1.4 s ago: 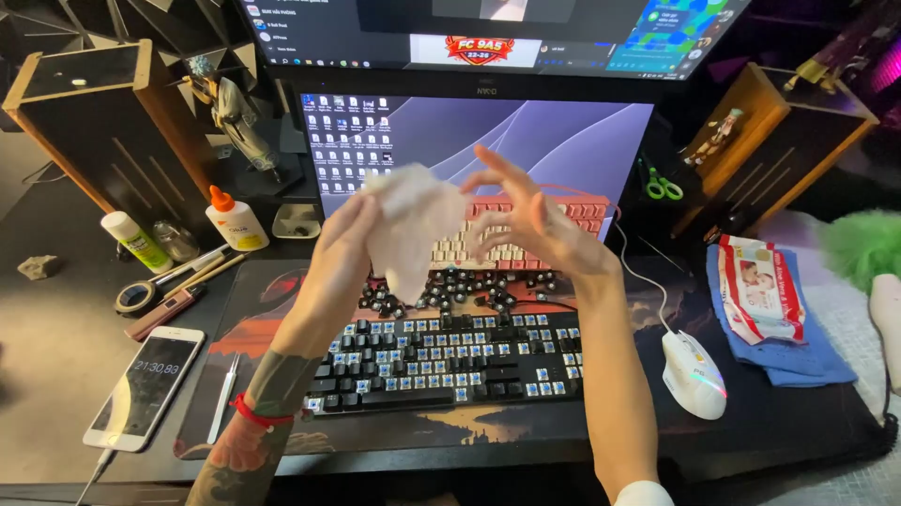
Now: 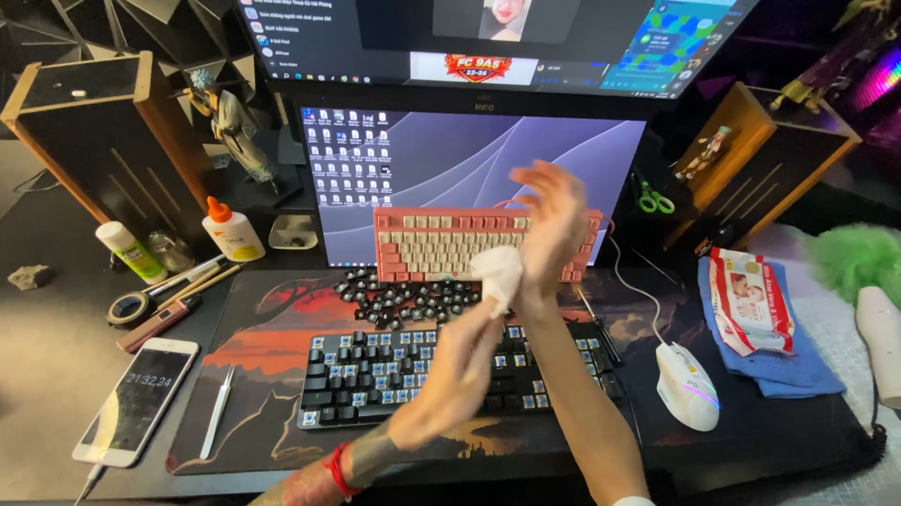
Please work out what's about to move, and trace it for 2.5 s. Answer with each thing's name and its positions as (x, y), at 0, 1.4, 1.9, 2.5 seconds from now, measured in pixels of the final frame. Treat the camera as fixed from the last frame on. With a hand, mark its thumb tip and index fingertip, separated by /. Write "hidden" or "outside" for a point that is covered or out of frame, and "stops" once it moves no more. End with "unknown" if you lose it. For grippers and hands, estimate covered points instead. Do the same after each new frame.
white wet wipe: (497, 273) (437, 235) (464, 249) (487, 283)
left hand: (499, 325)/(516, 331) (431, 246)/(468, 238) (465, 318)/(486, 283) (459, 297)/(476, 307)
right hand: (562, 186)/(537, 166) (421, 282)/(441, 167) (466, 235)/(467, 160) (482, 248)/(450, 225)

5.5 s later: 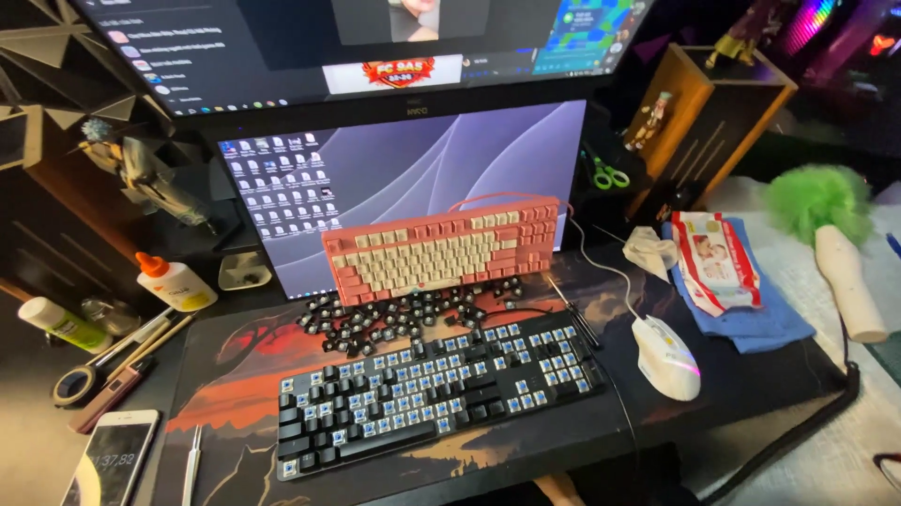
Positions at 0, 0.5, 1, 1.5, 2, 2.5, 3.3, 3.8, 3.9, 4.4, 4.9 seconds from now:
black keycap: hidden hidden hidden hidden hidden (304, 335) (301, 357) (307, 364) (311, 365) (322, 364) (365, 399)

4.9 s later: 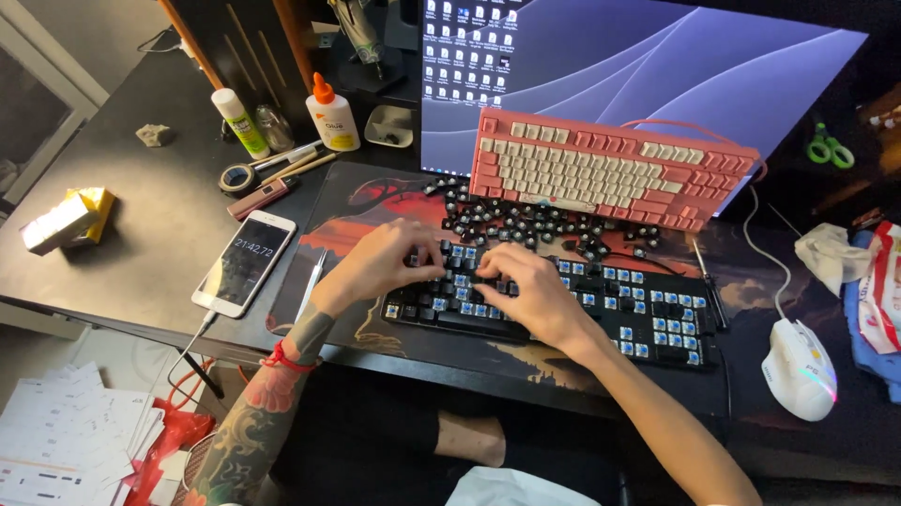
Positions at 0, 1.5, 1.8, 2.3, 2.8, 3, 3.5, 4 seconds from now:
black keycap: (479, 278) (468, 292) (465, 291) (463, 297) (467, 294) (465, 293) (466, 297) hidden
left hand: (447, 270)/(442, 267) (447, 261)/(444, 259) (445, 256)/(446, 255) (444, 254)/(440, 253) (436, 247)/(440, 252) (434, 249)/(439, 254) (438, 238)/(441, 237) (450, 231)/(442, 218)
right hand: (481, 286)/(483, 278) (470, 295)/(473, 293) (469, 296)/(471, 294) (468, 296)/(474, 300) (468, 298)/(473, 299) (467, 297)/(470, 298) (469, 302)/(473, 305) (475, 295)/(476, 300)

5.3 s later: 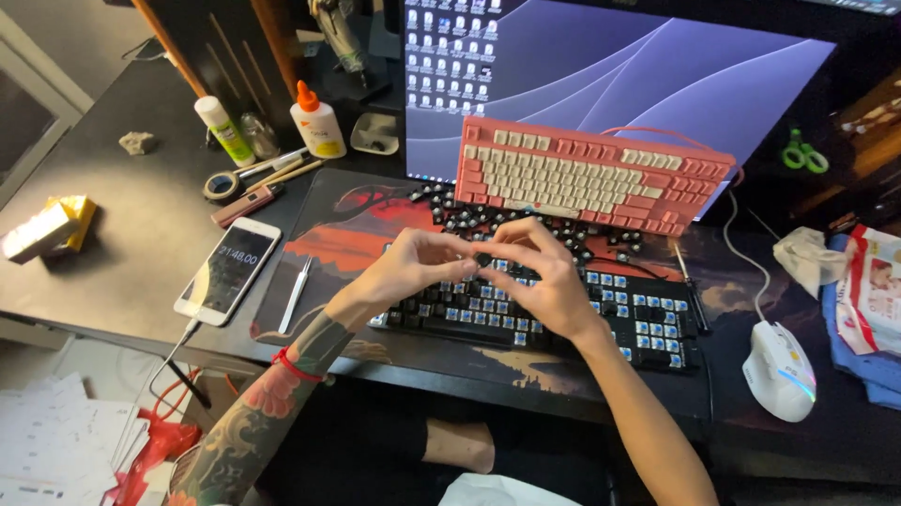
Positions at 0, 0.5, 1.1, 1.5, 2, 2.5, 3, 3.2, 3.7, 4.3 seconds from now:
black keycap: (476, 259) (474, 258) (468, 282) (461, 289) hidden hidden hidden hidden hidden hidden
black keycap: hidden hidden hidden hidden hidden (482, 255) (480, 272) (481, 274) (478, 274) (466, 299)
left hand: (477, 265)/(487, 262) (471, 265)/(474, 257) (438, 252)/(446, 247) (432, 245)/(437, 244) (443, 239)/(446, 235) (475, 261)/(485, 247) (478, 273)/(487, 261) (481, 277)/(490, 274) (474, 278)/(479, 273) (431, 225)/(441, 225)
right hand: (479, 269)/(474, 244) (474, 270)/(467, 247) (471, 285)/(467, 278) (465, 290)/(468, 293) (476, 283)/(470, 287) (490, 265)/(481, 241) (478, 280)/(472, 255) (481, 280)/(473, 260) (482, 281)/(472, 261) (472, 302)/(465, 295)

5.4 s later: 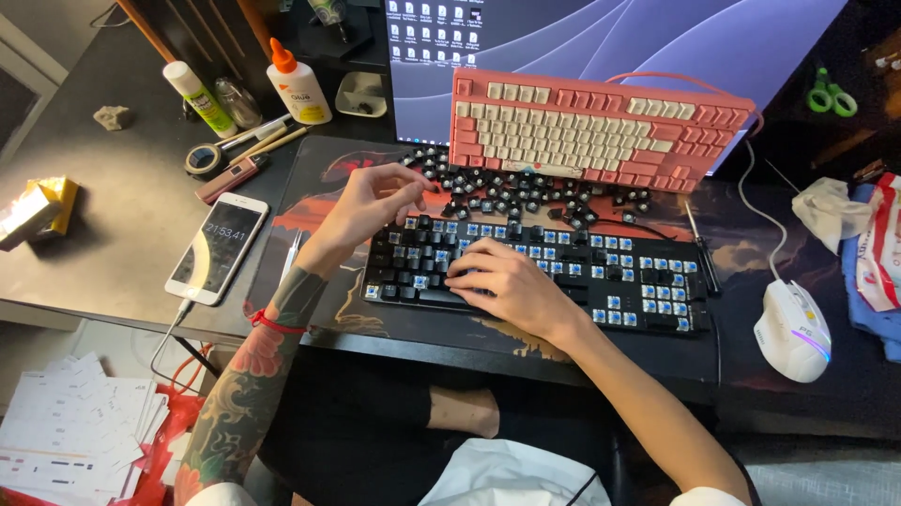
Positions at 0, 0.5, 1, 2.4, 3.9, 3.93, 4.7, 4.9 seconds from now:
black keycap: hidden hidden (461, 215) (475, 243) (561, 272) (563, 271) (584, 274) (589, 273)
left hand: (421, 187)/(431, 189) (448, 205)/(449, 198) (456, 214)/(460, 206) (478, 249)/(480, 240) (505, 292)/(519, 286) (506, 294)/(521, 290) (522, 312)/(524, 291) (522, 311)/(522, 292)
right hand: (456, 288)/(455, 289) (455, 288)/(466, 294) (486, 238)/(480, 216) (480, 261)/(461, 237) (564, 280)/(564, 271) (567, 280)/(568, 271) (584, 282)/(584, 278) (588, 280)/(588, 276)

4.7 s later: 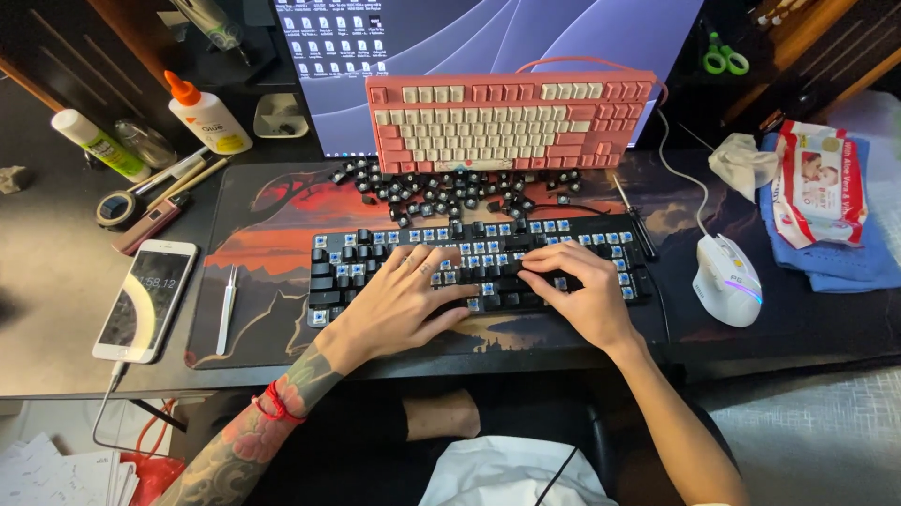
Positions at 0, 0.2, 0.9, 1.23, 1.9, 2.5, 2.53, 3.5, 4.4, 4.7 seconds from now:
black keycap: (521, 264) (525, 262) (497, 280) (457, 289) (450, 286) hidden hidden hidden hidden hidden
black keycap: hidden hidden hidden hidden hidden (449, 213) (448, 214) (417, 239) (418, 230) (425, 239)
left hand: (468, 312)/(468, 291) (467, 311)/(466, 291) (453, 308)/(451, 295) (438, 308)/(436, 300) (431, 306)/(425, 301) (371, 243)/(380, 243) (371, 242)/(380, 242) (411, 249)/(418, 225) (396, 241)/(401, 216) (361, 231)/(372, 234)
right hand: (523, 272)/(522, 268) (526, 269)/(525, 265) (497, 287)/(497, 282) (461, 292)/(459, 289) (457, 303)/(457, 299) (459, 210)/(449, 211) (457, 210)/(449, 211) (425, 239)/(414, 222) (425, 243)/(422, 227) (435, 247)/(427, 237)

